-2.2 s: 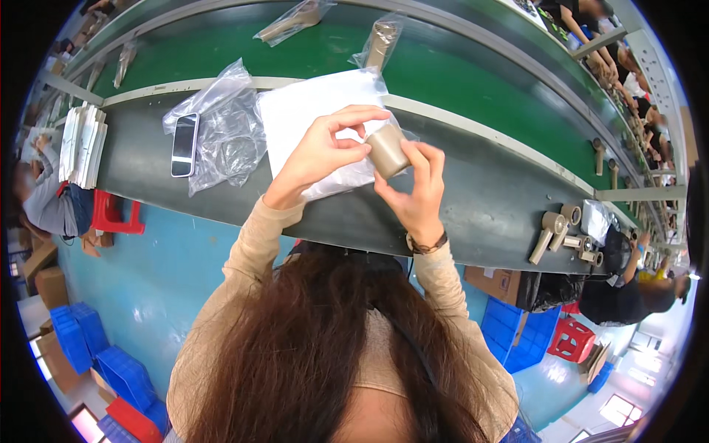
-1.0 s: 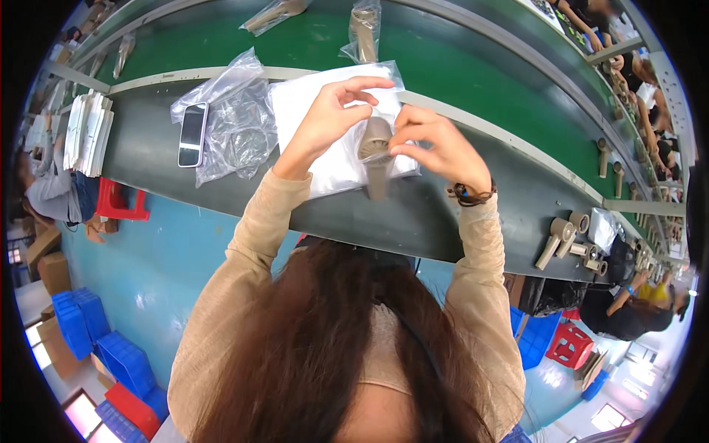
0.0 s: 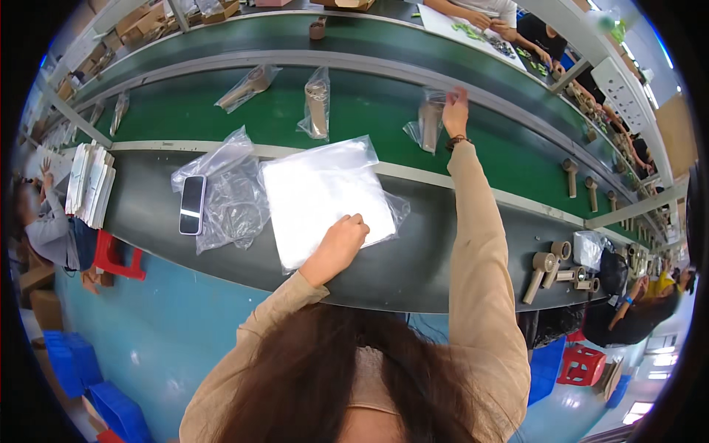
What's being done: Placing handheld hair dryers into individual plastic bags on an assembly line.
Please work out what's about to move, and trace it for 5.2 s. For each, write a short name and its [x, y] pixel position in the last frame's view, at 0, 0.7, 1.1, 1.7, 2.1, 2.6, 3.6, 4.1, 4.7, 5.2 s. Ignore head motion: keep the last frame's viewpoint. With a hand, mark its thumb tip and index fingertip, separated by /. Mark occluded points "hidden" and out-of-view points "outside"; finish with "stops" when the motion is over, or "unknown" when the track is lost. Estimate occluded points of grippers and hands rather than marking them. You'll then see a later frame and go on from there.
beige handheld hair dryer: [430, 122] [292, 98] stops
beige handheld hair dryer: [571, 177] [571, 177] [571, 177] [571, 177] [571, 177] [571, 177] [571, 177] [529, 148] [471, 175] [386, 232]
clear plastic bag: [427, 122] [404, 110] stops
left hand: [363, 242]/[364, 233] [366, 243]/[365, 234] [371, 232]/[369, 225] [370, 230]/[368, 229] [375, 222]/[375, 217] [351, 226]/[355, 218] [348, 226]/[355, 220] [350, 232]/[355, 222] [349, 225]/[362, 201] [362, 234]/[381, 196]
right hand: [450, 91]/[450, 88] [483, 390]/[582, 432] [489, 411]/[537, 426] [440, 192]/[438, 188] [442, 189]/[439, 187] [426, 195]/[423, 193] [453, 175]/[454, 170] [518, 144]/[531, 136] [494, 182]/[507, 168] [380, 239]/[413, 219]

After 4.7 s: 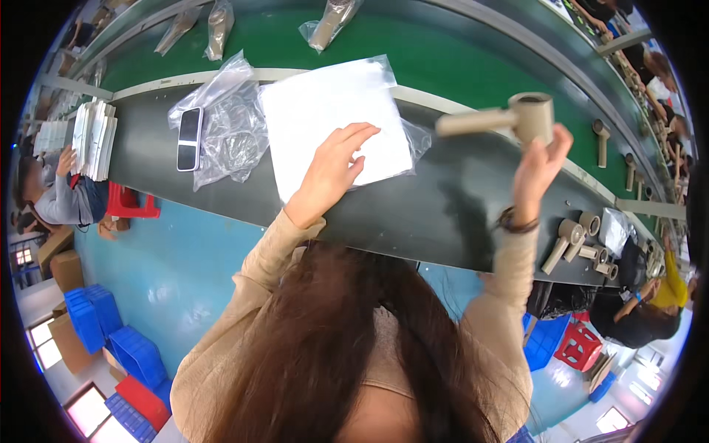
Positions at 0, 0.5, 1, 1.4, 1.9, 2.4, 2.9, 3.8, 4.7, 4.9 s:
beige handheld hair dryer: [512, 119] [372, 207] [368, 157] [385, 167] [473, 62] [371, 20] stops
beige handheld hair dryer: [602, 142] [602, 142] [602, 142] [602, 142] [602, 142] [602, 142] [588, 115] [442, 187] [379, 147] [373, 129]
clear plastic bag: hidden [368, 157] [378, 151] [394, 163] [471, 62] [371, 21] stops
left hand: [359, 159]/[375, 132] [371, 171]/[396, 128] [359, 127]/[388, 99] [369, 116]/[403, 102] [389, 156]/[388, 140] [370, 167]/[370, 162] [371, 161]/[366, 153] [378, 161]/[383, 147] [374, 117]/[382, 88] [361, 100]/[371, 78]
right hand: [535, 133]/[553, 121] [392, 179]/[433, 161] [392, 144]/[401, 109] [417, 140]/[416, 135] [495, 25]/[494, 26] [506, 39]/[517, 34] [577, 108]/[588, 102] [453, 192]/[477, 185] [375, 160]/[390, 122] [371, 145]/[385, 104]

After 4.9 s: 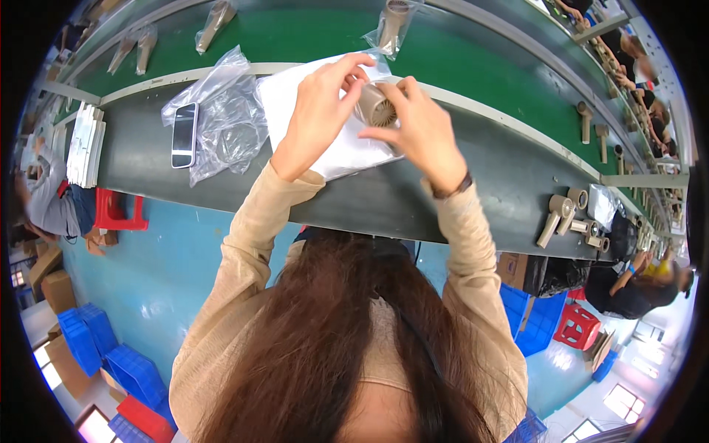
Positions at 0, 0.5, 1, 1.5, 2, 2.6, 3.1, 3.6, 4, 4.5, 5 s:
beige handheld hair dryer: [378, 109] [380, 127] [447, 47] [416, 38] stops
beige handheld hair dryer: [584, 120] [584, 120] [584, 120] [584, 120] [562, 96] [554, 86] [448, 143] [419, 153] [396, 144] [381, 130] [360, 129]
clear plastic bag: [373, 122] [386, 129] [442, 49] [413, 40] stops
left hand: [362, 86]/[371, 65] [363, 82]/[367, 66] [383, 161]/[383, 148] [373, 151]/[374, 148] [353, 147]/[356, 140] [359, 145]/[367, 134] [366, 151]/[381, 122] [362, 147]/[387, 113] [376, 152]/[400, 107] [354, 118]/[375, 84] [334, 107]/[342, 86]
right hand: [371, 129]/[383, 90] [393, 109]/[395, 110] [469, 13]/[471, 18] [474, 30]/[476, 30] [548, 92]/[561, 86] [557, 86]/[574, 80] [455, 164]/[489, 142] [406, 177]/[453, 157] [388, 166]/[415, 133] [371, 128]/[377, 100] [371, 129]/[368, 112]

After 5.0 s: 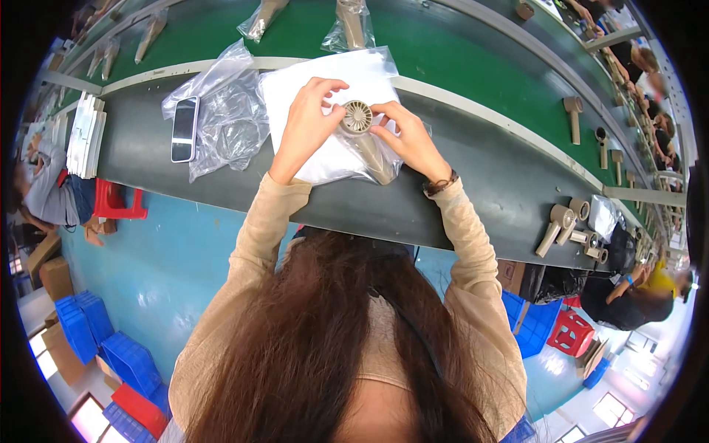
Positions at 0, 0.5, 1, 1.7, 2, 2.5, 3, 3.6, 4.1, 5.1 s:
beige handheld hair dryer: [363, 134] [364, 142] [403, 124] [476, 36] [364, 12] stops
beige handheld hair dryer: [574, 116] [574, 116] [574, 116] [574, 116] [574, 116] [549, 88] [483, 168] [458, 168] [430, 157] [382, 145]
clear plastic bag: [367, 144] [367, 148] [404, 123] [474, 37] [361, 13] stops
left hand: [338, 106]/[346, 85] [342, 103]/[341, 100] [379, 80]/[380, 71] [377, 152]/[378, 150] [368, 141]/[374, 133] [367, 135]/[374, 124] [372, 140]/[375, 132] [371, 152]/[381, 126] [368, 145]/[393, 122] [361, 100]/[373, 83]
right hand: [374, 129]/[372, 112] [379, 127]/[378, 121] [435, 91]/[431, 90] [477, 21]/[475, 22] [529, 60]/[549, 60] [542, 81]/[561, 81] [497, 168]/[503, 157] [459, 178]/[487, 169] [416, 169]/[462, 163] [404, 133]/[400, 128]

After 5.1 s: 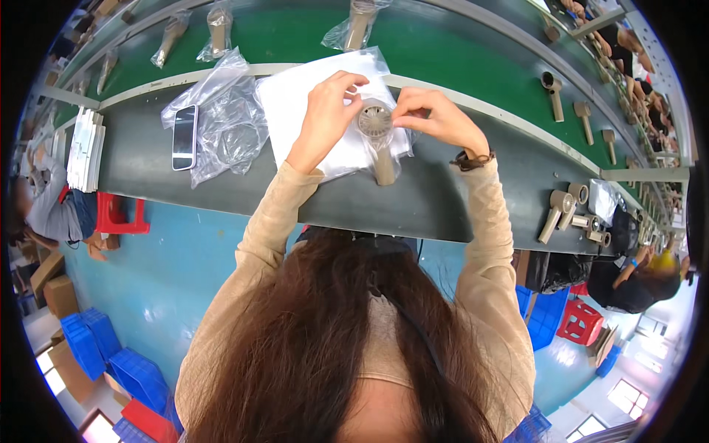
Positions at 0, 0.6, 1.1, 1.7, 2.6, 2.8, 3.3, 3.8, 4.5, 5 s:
beige handheld hair dryer: [378, 135] [462, 35] [406, 36] stops
beige handheld hair dryer: [552, 93] [552, 93] [552, 93] [542, 82] [434, 164] [436, 165] [433, 161] [423, 157] [446, 151] [446, 158]
clear plastic bag: [381, 141] [460, 38] [401, 39] stops
clear plastic bag: hidden hidden hidden hidden [372, 138] [373, 137] [367, 139] [369, 141] [383, 136] [391, 141]
left hand: [355, 97]/[365, 81] [382, 157]/[378, 146] [370, 154]/[366, 153] [372, 138]/[369, 137] [376, 129]/[375, 127] [378, 128]/[378, 125] [372, 125]/[372, 123] [375, 126]/[374, 124] [385, 114]/[390, 118] [396, 124]/[400, 129]
right hand: [398, 127]/[395, 121] [475, 14]/[477, 15] [496, 45]/[509, 35] [541, 75]/[555, 75] [426, 182]/[466, 178] [426, 182]/[465, 178] [446, 180]/[463, 173] [414, 173]/[454, 172] [441, 172]/[478, 165] [435, 184]/[477, 174]

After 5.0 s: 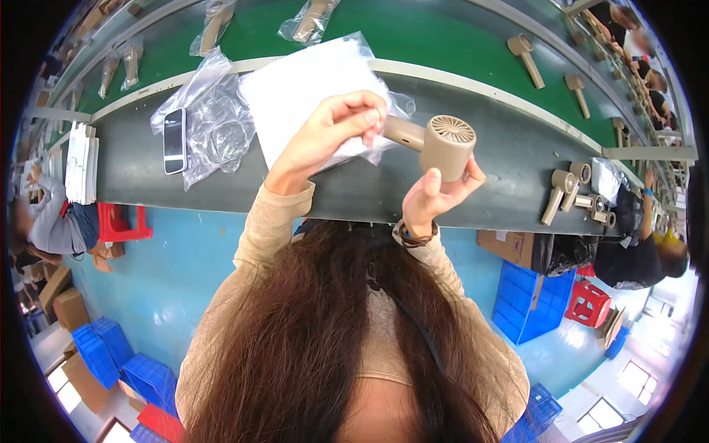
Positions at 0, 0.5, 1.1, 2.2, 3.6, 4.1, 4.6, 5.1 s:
beige handheld hair dryer: [436, 143] [385, 135] [371, 109] [366, 22] stops
beige handheld hair dryer: [524, 56] [524, 56] [524, 56] [491, 34] [405, 125] [381, 120] [361, 129] [435, 58]
clear plastic bag: [380, 128] [373, 130] [358, 107] [359, 24] stops
clear plastic bag: hidden hidden hidden hidden [375, 122] [373, 127] [366, 138] [430, 60]
left hand: [378, 111]/[384, 115] [378, 106]/[381, 105] [354, 67]/[354, 67] [353, 128]/[351, 120] [372, 140]/[391, 93] [359, 118]/[393, 86] [338, 92]/[351, 73] [362, 113]/[360, 97]
right hand: [426, 170]/[471, 158] [381, 152]/[392, 111] [376, 72]/[376, 71] [477, 29]/[493, 23] [396, 142]/[436, 115] [372, 137]/[386, 98] [387, 110]/[383, 107] [467, 15]/[460, 16]

